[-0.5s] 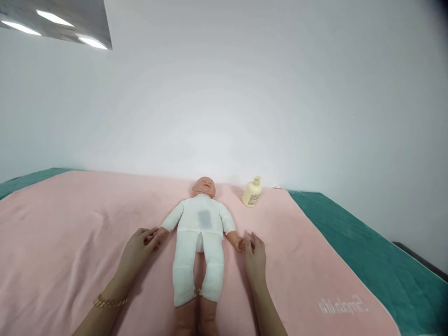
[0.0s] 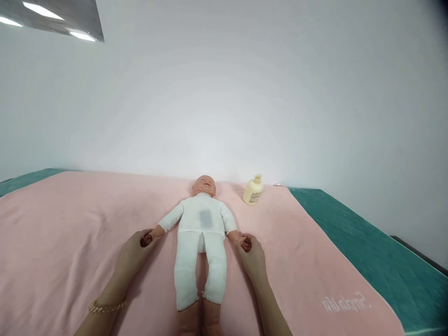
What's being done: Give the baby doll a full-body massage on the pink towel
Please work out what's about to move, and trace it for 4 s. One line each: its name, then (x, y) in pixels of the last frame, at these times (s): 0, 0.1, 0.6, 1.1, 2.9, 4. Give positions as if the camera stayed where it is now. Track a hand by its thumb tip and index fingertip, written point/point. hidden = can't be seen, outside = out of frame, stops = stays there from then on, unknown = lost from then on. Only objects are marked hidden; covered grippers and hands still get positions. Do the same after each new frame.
left hand: (159, 235)/(157, 235) (153, 232)/(151, 227) (147, 210)/(149, 211) (145, 204)/(146, 204) stops
right hand: (237, 241)/(241, 235) (242, 236)/(247, 229) (254, 211)/(256, 209) (254, 208)/(253, 207) (259, 205)/(257, 205) unknown

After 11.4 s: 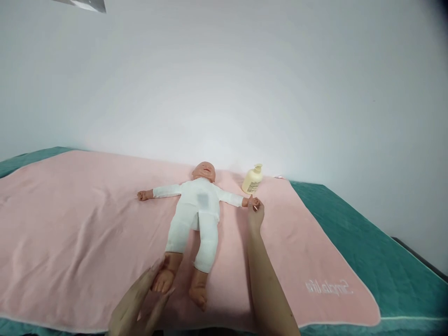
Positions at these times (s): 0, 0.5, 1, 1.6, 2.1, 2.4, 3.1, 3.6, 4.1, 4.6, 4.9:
left hand: (161, 293)/(164, 270) (155, 305)/(162, 284) (158, 301)/(167, 284) (181, 244)/(180, 224) (183, 219)/(179, 205) (177, 229)/(173, 213) (148, 294)/(151, 272) (151, 305)/(154, 282) (157, 293)/(157, 271) (179, 238)/(176, 221) (189, 227)/(186, 211)
right hand: (250, 198)/(253, 199) (250, 201)/(250, 208) (249, 198)/(256, 193) (212, 212)/(207, 204) (212, 213)/(206, 205) (224, 206)/(222, 196) (253, 200)/(251, 202) (252, 200)/(249, 206) (247, 199)/(253, 194) (222, 208)/(220, 198) (213, 212)/(208, 203)

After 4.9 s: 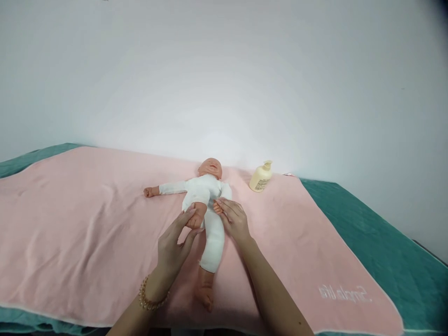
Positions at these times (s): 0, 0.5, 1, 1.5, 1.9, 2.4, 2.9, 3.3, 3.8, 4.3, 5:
left hand: (196, 226)/(193, 210) (195, 234)/(195, 218) (181, 265)/(185, 249) (167, 302)/(172, 281) (159, 305)/(163, 283) (159, 298)/(165, 280) (170, 264)/(172, 243) (181, 241)/(180, 222) (184, 234)/(182, 216) (167, 271)/(165, 247) (158, 304)/(161, 278)
right hand: (221, 211)/(215, 201) (229, 207)/(226, 197) (259, 197)/(263, 193) (263, 201)/(261, 203) (262, 200)/(261, 203) (260, 199)/(262, 199) (244, 201)/(249, 192) (226, 209)/(223, 198) (226, 209)/(221, 199) (251, 199)/(258, 192) (257, 199)/(258, 205)

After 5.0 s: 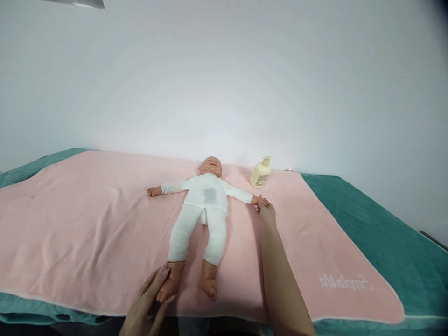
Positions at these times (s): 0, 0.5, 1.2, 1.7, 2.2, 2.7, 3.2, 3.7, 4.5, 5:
left hand: (164, 295)/(166, 270) (167, 294)/(164, 270) (182, 244)/(172, 224) (198, 228)/(191, 209) (187, 249)/(182, 225) (168, 287)/(170, 261) (166, 291)/(170, 267) (170, 284)/(171, 259) (187, 229)/(182, 211) (184, 232)/(179, 213)
right hand: (257, 194)/(259, 201) (257, 193)/(261, 196) (228, 203)/(225, 193) (220, 207)/(215, 196) (227, 203)/(224, 192) (259, 195)/(266, 191) (259, 197)/(261, 199) (256, 195)/(264, 189) (221, 207)/(216, 197) (227, 204)/(223, 193)

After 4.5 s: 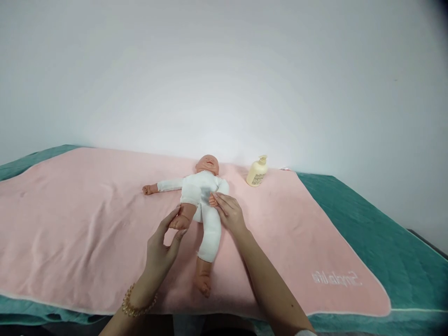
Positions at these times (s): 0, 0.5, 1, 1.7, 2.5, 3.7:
left hand: (182, 227)/(177, 209) (180, 230)/(174, 211) (154, 263)/(148, 238) (157, 282)/(156, 260) (165, 266)/(160, 245) (178, 244)/(172, 221)
right hand: (217, 205)/(212, 195) (223, 202)/(219, 191) (255, 193)/(254, 194) (255, 197)/(253, 199) (244, 192)/(251, 183) (219, 205)/(216, 190)

